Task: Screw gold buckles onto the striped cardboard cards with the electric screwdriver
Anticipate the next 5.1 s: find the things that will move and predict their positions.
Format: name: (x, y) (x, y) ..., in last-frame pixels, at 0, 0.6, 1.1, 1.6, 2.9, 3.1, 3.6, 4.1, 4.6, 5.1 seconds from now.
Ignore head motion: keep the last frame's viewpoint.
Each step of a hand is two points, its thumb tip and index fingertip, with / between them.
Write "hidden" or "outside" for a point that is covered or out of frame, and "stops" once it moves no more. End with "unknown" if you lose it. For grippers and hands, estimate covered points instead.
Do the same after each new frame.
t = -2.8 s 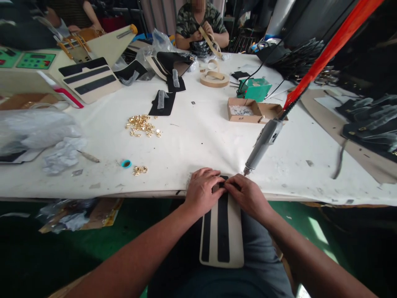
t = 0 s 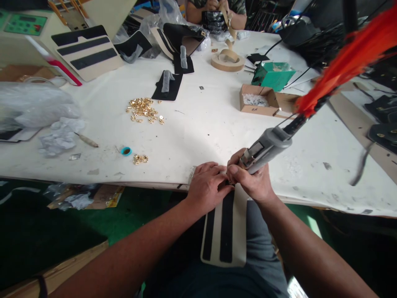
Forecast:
striped card with black back: (225, 223) (225, 223) (227, 223) (229, 214) (122, 257) (121, 255) (107, 253) (155, 229) (186, 224) (199, 224)
gray electric screwdriver: (263, 151) (261, 156) (299, 144) (285, 142) stops
gold buckle: hidden hidden hidden hidden (135, 164) (140, 162) (149, 179) (167, 214) (198, 220) (211, 220)
left hand: (230, 184)/(231, 180) (229, 184)/(232, 177) (228, 185)/(231, 177) (226, 182)/(230, 175) (95, 263)/(124, 245) (89, 257)/(122, 238) (75, 259)/(109, 232) (145, 237)/(158, 213) (185, 242)/(189, 216) (202, 251)/(201, 221)
right hand: (227, 168)/(233, 172) (228, 168)/(235, 173) (291, 140)/(284, 143) (242, 234)/(228, 222) (138, 166)/(142, 167) (138, 165)/(144, 164) (140, 164)/(141, 164) (167, 219)/(166, 219) (204, 224)/(199, 228) (216, 223)/(215, 232)

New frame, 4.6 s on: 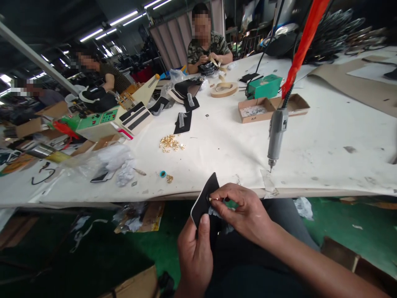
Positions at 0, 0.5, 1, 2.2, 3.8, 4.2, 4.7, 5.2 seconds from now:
striped card with black back: (206, 207) (213, 205) (226, 206) (256, 210) (246, 187) (244, 181) (246, 181) (248, 180)
small cardboard box of gold screws: (295, 104) (295, 104) (295, 104) (295, 104) (295, 104) (287, 102) (285, 104) (300, 104)
gold buckle: (210, 199) (218, 198) (224, 196) hidden hidden hidden hidden hidden
left hand: (205, 215)/(208, 203) (216, 218)/(216, 205) (219, 232)/(219, 203) (244, 182)/(236, 167) (237, 180)/(239, 173) (237, 182)/(237, 173) unknown
right hand: (214, 201)/(212, 204) (221, 200)/(222, 205) (226, 228)/(222, 202) (251, 183)/(251, 187) (278, 166)/(275, 168) (295, 110)/(294, 107) (295, 104)/(296, 106) (313, 109)/(316, 110)

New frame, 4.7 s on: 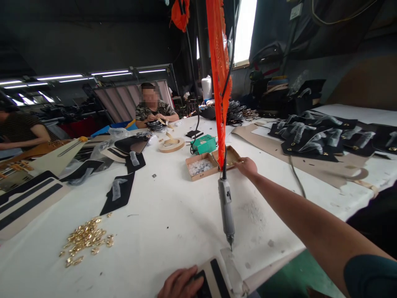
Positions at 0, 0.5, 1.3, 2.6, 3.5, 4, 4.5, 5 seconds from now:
striped card with black back: (215, 294) (216, 295) outside outside outside outside (218, 296) outside
small cardboard box of gold screws: (228, 157) (239, 160) (242, 165) (245, 165) (247, 166) (244, 161) (231, 157) (231, 157)
right hand: (234, 162)/(236, 162) (248, 170)/(250, 168) (255, 177)/(256, 177) (259, 180)/(260, 180) (259, 179)/(261, 179) (250, 165)/(253, 168) (242, 167)/(242, 162) (247, 188)/(245, 188)

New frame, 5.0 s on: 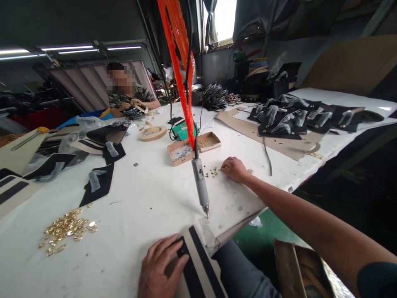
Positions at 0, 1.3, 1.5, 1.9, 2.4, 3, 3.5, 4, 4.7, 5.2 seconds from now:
striped card with black back: (197, 265) (197, 270) (197, 272) (197, 276) (197, 274) (198, 277) (199, 296) outside outside outside
left hand: (183, 254)/(181, 243) (183, 254)/(182, 243) (183, 254)/(182, 244) (182, 256)/(182, 245) (183, 256)/(182, 245) (182, 257)/(182, 245) (184, 259)/(183, 249) (188, 262)/(185, 250) stops
right hand: (222, 168)/(221, 169) (225, 171)/(224, 172) (230, 179)/(228, 179) (231, 180)/(229, 181) (221, 171)/(222, 173) (221, 170)/(222, 172) (221, 172)/(223, 173) (224, 171)/(226, 173) (182, 261)/(186, 265) (183, 257)/(187, 257)

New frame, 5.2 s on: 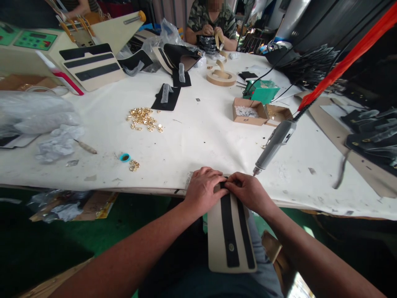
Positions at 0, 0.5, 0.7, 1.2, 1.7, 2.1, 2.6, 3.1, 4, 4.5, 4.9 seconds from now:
striped card with black back: (230, 227) (229, 224) (230, 224) (229, 225) (229, 226) (229, 226) (226, 227) (228, 228) (230, 224) (236, 213) (238, 195)
gray electric screwdriver: (274, 146) (274, 146) (275, 145) (280, 153) (266, 156) (264, 156) (257, 153) (259, 153) (300, 160) stops
left hand: (227, 190)/(227, 181) (226, 190)/(227, 182) (226, 191)/(227, 182) (227, 191)/(228, 181) (227, 190)/(227, 182) (227, 192)/(228, 182) (228, 189)/(227, 183) (229, 189)/(226, 183) (227, 190)/(227, 181) (224, 179)/(226, 177) (234, 199)/(235, 194)
right hand: (226, 184)/(228, 186) (264, 170)/(271, 170) (264, 155)/(270, 151) (249, 157)/(248, 167) (235, 159)/(239, 173) (231, 164)/(235, 175) (225, 168)/(233, 175) (227, 168)/(233, 175) (275, 173)/(283, 161) (252, 217)/(246, 208) (258, 185)/(255, 174)

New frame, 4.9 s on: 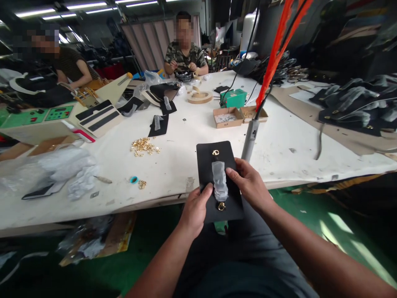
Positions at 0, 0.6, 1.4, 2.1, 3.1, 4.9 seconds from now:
striped card with black back: (219, 181) (205, 179) (212, 190) (211, 198) (218, 201) hidden
gold buckle: (222, 206) (221, 207) (220, 209) (216, 227) (222, 231) hidden
left hand: (213, 183)/(218, 182) (207, 180)/(212, 184) (209, 183)/(213, 192) (201, 181)/(206, 179) (211, 187)/(217, 185) (211, 173)/(208, 174)
right hand: (229, 169)/(230, 163) (219, 199)/(217, 196) (225, 213)/(216, 205) (234, 198)/(234, 193) (218, 184)/(213, 182) (233, 182)/(232, 190)

